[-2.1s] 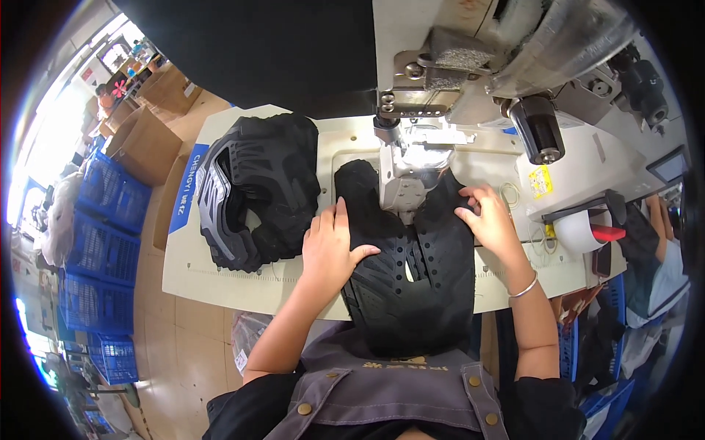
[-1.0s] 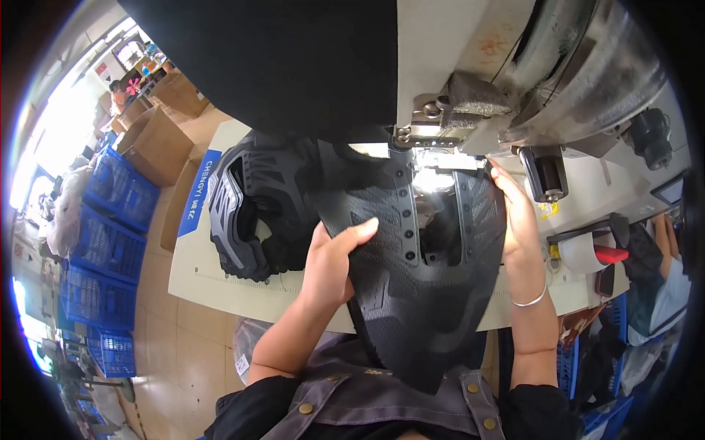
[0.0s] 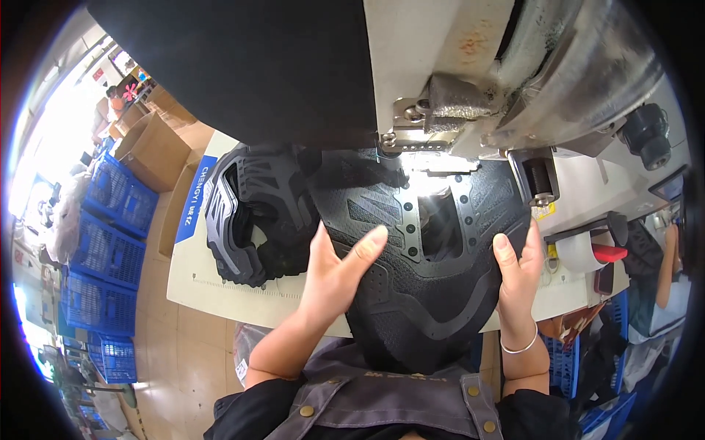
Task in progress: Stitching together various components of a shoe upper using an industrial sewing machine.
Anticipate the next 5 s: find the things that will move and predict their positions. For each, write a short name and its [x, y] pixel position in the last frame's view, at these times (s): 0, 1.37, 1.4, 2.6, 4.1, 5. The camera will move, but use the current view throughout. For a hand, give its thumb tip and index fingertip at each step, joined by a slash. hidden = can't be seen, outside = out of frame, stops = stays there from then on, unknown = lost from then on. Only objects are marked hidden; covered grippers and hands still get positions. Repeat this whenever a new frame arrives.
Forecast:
black shoe upper: [424, 262] [424, 207] [424, 206] [420, 216] [413, 207] [412, 219]
left hand: [378, 231]/[373, 208] [376, 168]/[374, 147] [377, 164]/[374, 144] [404, 271]/[414, 294] [400, 213]/[399, 197] [403, 234]/[414, 240]
right hand: [500, 235]/[505, 205] [492, 171]/[491, 157] [491, 170]/[491, 157] [477, 238]/[475, 229] [499, 184]/[491, 174] [483, 235]/[484, 220]

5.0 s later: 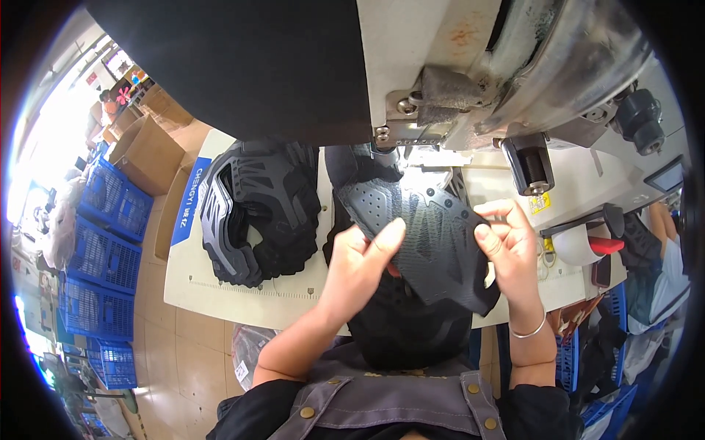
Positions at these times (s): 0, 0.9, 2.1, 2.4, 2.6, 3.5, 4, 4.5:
black shoe upper: [408, 214] [393, 203] [375, 184] [363, 173] [277, 179] [271, 194] stops
black shoe upper: [410, 319] [410, 319] [410, 319] [410, 319] [410, 319] [410, 319] [437, 303] [412, 284]
left hand: [399, 229]/[411, 235] [352, 237]/[360, 229] [351, 162]/[349, 153] [338, 150]/[338, 144] [261, 129]/[260, 122] [314, 259]/[311, 257] [374, 288]/[393, 301] [366, 244]/[388, 225]
right hand: [479, 228]/[480, 213] [506, 237]/[499, 220] [498, 164]/[492, 156] [485, 147]/[478, 145] [470, 133]/[466, 130] [463, 224]/[469, 208] [484, 178]/[478, 166] [488, 215]/[468, 199]

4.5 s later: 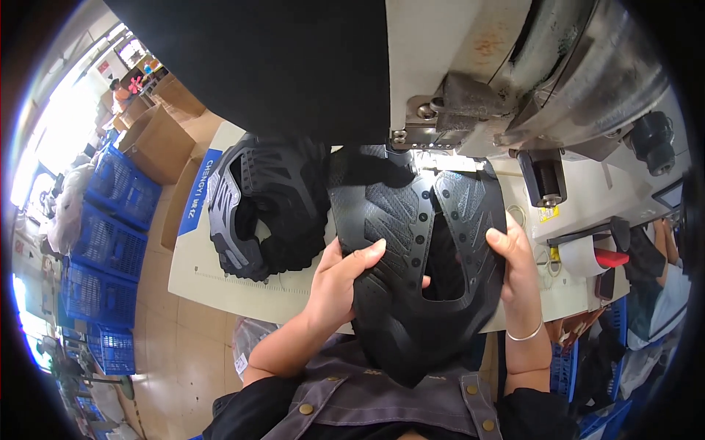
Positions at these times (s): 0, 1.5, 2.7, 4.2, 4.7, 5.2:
black shoe upper: [424, 286] [427, 259] [435, 208] [401, 215] [419, 218] [420, 215]
left hand: [376, 243]/[398, 226] [385, 238]/[383, 215] [381, 152]/[384, 139] [397, 229]/[406, 214] [404, 225]/[408, 211] [401, 217]/[403, 206]
right hand: [497, 222]/[479, 204] [504, 242]/[511, 212] [499, 183]/[498, 167] [517, 203]/[517, 187] [498, 198]/[492, 189] [500, 186]/[494, 182]

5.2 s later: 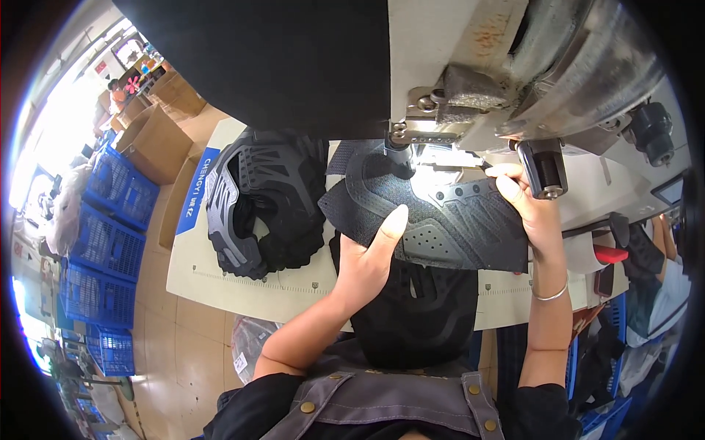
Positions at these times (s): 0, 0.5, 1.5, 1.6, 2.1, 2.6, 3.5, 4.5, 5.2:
black shoe upper: [419, 211] [418, 206] [413, 222] [404, 221] [399, 214] [407, 213] [397, 190] [287, 165] [279, 188]
left hand: [400, 213]/[402, 203] [395, 203]/[396, 184] [415, 262]/[424, 253] [405, 264]/[413, 251] [375, 246]/[388, 238] [360, 233]/[370, 229] [363, 177]/[363, 176] [265, 121]/[261, 121] [330, 263]/[323, 266]
right hand: [500, 183]/[493, 178] [499, 179]/[491, 172] [473, 246]/[470, 223] [474, 252]/[475, 223] [488, 193]/[483, 169] [492, 265]/[495, 217] [513, 213]/[507, 203] [486, 159]/[483, 159] [466, 234]/[475, 208]

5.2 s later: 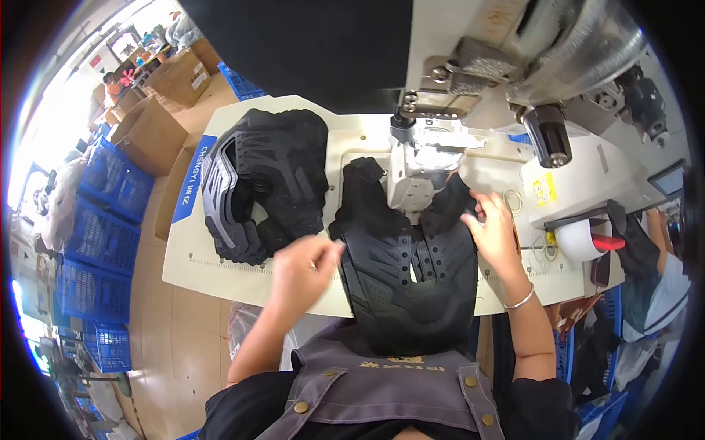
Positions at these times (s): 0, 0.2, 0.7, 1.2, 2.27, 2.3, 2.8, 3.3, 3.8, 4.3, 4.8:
black shoe upper: [412, 284] [415, 286] [423, 264] [419, 233] [431, 238] [431, 238] [432, 219] [435, 191] [434, 185] [432, 191] [410, 194]
left hand: [331, 248]/[323, 251] [379, 299]/[361, 312] [381, 255]/[403, 235] [382, 226]/[396, 187] [390, 224]/[399, 213] [389, 222]/[396, 212] [388, 201]/[393, 193] [388, 156]/[394, 147] [372, 143]/[382, 135] [407, 262]/[425, 262] [413, 212]/[416, 194]
right hand: [465, 221]/[474, 196] [480, 206]/[483, 187] [505, 164]/[502, 151] [507, 171]/[496, 152] [504, 223]/[510, 188] [505, 223]/[513, 187] [505, 206]/[513, 172] [500, 170]/[503, 146] [496, 180]/[495, 163] [489, 210]/[487, 188] [504, 277]/[492, 271]

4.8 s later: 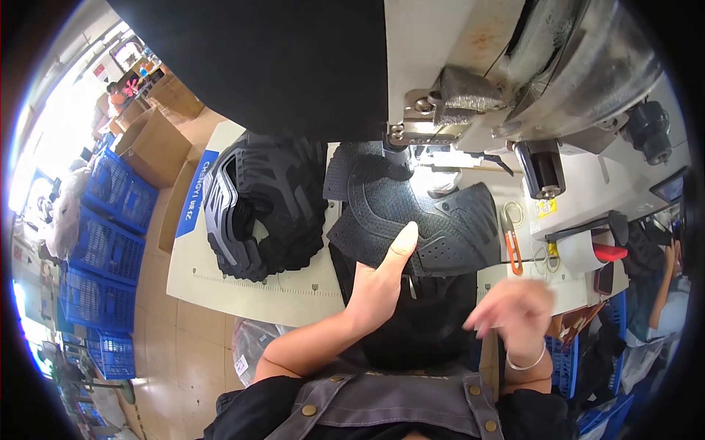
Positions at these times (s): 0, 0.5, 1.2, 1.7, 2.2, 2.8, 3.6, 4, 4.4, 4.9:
black shoe upper: [408, 214] [419, 218] [419, 208] [420, 209] [405, 215] [402, 216] [401, 201] [391, 187] [386, 174] [265, 171]
left hand: [411, 231]/[415, 213] [405, 223]/[404, 206] [396, 202]/[392, 178] [380, 206]/[385, 224] [408, 251]/[418, 246] [387, 248]/[397, 244] [368, 201]/[370, 199] [368, 163]/[367, 165] [362, 149]/[359, 147] [229, 148]/[233, 145]
right hand: [502, 296]/[490, 290] [512, 190]/[505, 171] [507, 185]/[499, 167] [501, 206]/[495, 188] [466, 275]/[473, 237] [528, 227]/[517, 211] [510, 234]/[507, 218] [510, 197]/[504, 186] [506, 177]/[502, 165] [475, 135]/[466, 139]

